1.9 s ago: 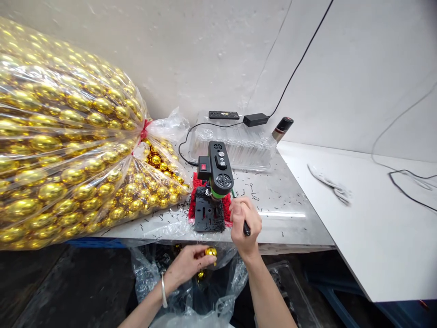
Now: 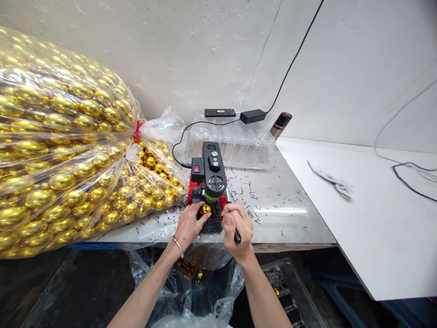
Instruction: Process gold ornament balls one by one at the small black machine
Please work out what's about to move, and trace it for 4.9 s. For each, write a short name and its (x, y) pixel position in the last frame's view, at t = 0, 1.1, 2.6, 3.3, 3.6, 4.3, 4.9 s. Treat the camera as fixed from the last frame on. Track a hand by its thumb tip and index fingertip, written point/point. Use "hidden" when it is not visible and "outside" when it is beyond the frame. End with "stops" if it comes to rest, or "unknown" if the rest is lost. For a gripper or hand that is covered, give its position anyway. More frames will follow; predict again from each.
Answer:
gold ornament ball: hidden hidden hidden hidden (160, 174) (194, 211) (203, 206)
gold ornament ball: hidden hidden hidden hidden (150, 182) (186, 224) hidden

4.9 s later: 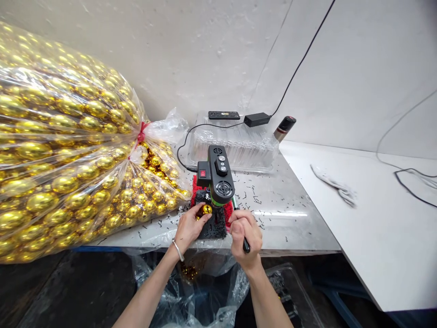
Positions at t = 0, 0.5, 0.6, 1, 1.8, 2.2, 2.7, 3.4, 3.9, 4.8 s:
black machine lever handle: (245, 244) (245, 244) (243, 245) (237, 245) (251, 238) (248, 240) (248, 241) (251, 239) (240, 246) (251, 238)
gold ornament ball: (207, 210) (212, 214) (212, 214) (212, 214) (210, 249) hidden hidden hidden hidden hidden
gold ornament ball: hidden hidden hidden hidden hidden (200, 275) (195, 229) (209, 213) (212, 214) (213, 257)
left hand: (210, 213)/(207, 203) (212, 219)/(212, 208) (213, 219)/(212, 208) (213, 219)/(211, 208) (214, 251)/(210, 243) (207, 282)/(208, 264) (203, 234)/(199, 222) (211, 217)/(210, 208) (214, 218)/(212, 208) (218, 264)/(218, 244)
right hand: (237, 223)/(230, 235) (236, 225)/(228, 234) (235, 227)/(227, 235) (234, 232)/(225, 236) (242, 214)/(236, 232) (240, 219)/(234, 235) (240, 219)/(234, 234) (241, 217)/(233, 230) (234, 228)/(227, 236) (240, 215)/(234, 229)

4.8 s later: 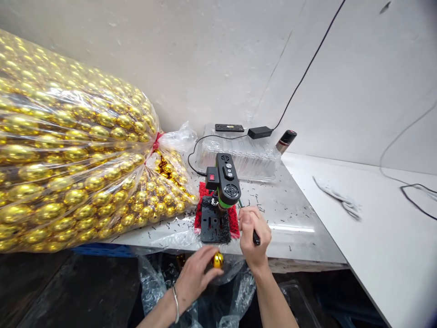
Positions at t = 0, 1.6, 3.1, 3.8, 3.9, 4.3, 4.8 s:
black machine lever handle: (255, 237) (250, 241) (251, 242) (250, 243) (250, 243) (250, 243) (241, 246)
left hand: (223, 267)/(223, 248) (198, 175)/(194, 171) (217, 219)/(216, 211) (213, 217)/(213, 211) (214, 219)/(214, 211) (218, 222)/(217, 214) (218, 223)/(217, 214)
right hand: (245, 216)/(240, 229) (243, 222)/(236, 232) (242, 223)/(236, 234) (242, 224)/(235, 235) (242, 224)/(235, 236) (241, 224)/(236, 236) (239, 233)/(231, 237)

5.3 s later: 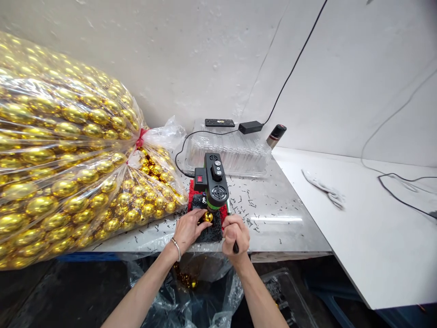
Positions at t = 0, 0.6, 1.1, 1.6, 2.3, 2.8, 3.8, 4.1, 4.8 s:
black machine lever handle: (236, 246) (243, 239) (243, 241) (242, 240) (238, 244) (225, 242) (242, 238) stops
gold ornament ball: (208, 218) (205, 291) hidden hidden hidden hidden hidden hidden hidden
gold ornament ball: hidden (193, 304) (192, 223) (200, 217) (209, 216) (209, 216) hidden hidden hidden
left hand: (210, 221)/(209, 211) (206, 278)/(207, 285) (196, 218)/(196, 217) (203, 216)/(202, 213) (211, 219)/(210, 211) (210, 220)/(210, 213) (171, 183)/(169, 186) unknown
right hand: (231, 227)/(223, 235) (235, 219)/(229, 234) (234, 220)/(228, 234) (234, 220)/(228, 233) (230, 227)/(223, 235) (225, 234)/(218, 237) (234, 219)/(230, 234) stops

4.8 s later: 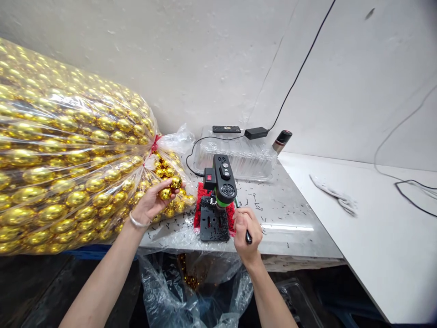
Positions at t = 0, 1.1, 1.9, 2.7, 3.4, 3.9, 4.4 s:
black machine lever handle: (247, 236) (248, 239) (244, 242) (241, 243) (249, 236) stops
gold ornament ball: (175, 183) (211, 218) (216, 218) (215, 219) hidden hidden hidden
gold ornament ball: (165, 193) hidden hidden hidden (200, 291) (198, 239) (213, 217)
left hand: (174, 182)/(178, 183) (214, 222)/(213, 213) (218, 222)/(216, 218) (217, 222)/(217, 214) (203, 274)/(208, 275) (198, 233)/(199, 227) (215, 220)/(212, 212)

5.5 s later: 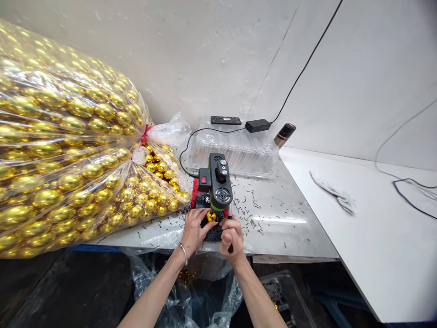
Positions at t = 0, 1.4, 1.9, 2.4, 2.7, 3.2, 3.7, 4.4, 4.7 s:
black machine lever handle: (230, 247) (245, 243) (246, 244) (245, 244) (244, 244) (239, 247) (228, 247) (246, 244) (245, 245)
gold ornament ball: (212, 216) (200, 288) stops
gold ornament ball: hidden hidden (164, 196) (202, 218) (207, 216) (211, 215) (211, 216) (202, 289) hidden
gold ornament ball: hidden hidden (157, 215) (194, 232) hidden hidden hidden (190, 298) (195, 251)
left hand: (214, 220)/(212, 211) (183, 181)/(177, 183) (162, 194)/(171, 195) (206, 217)/(205, 211) (211, 219)/(210, 210) (213, 220)/(211, 213) (213, 220)/(211, 212) (205, 274)/(206, 279) (200, 254)/(203, 241)
right hand: (228, 235)/(221, 239) (237, 221)/(231, 235) (238, 223)/(231, 236) (237, 223)/(229, 235) (237, 224)/(230, 238) (232, 230)/(225, 239) (228, 235)/(220, 239) (238, 223)/(230, 235) (238, 223)/(230, 235)

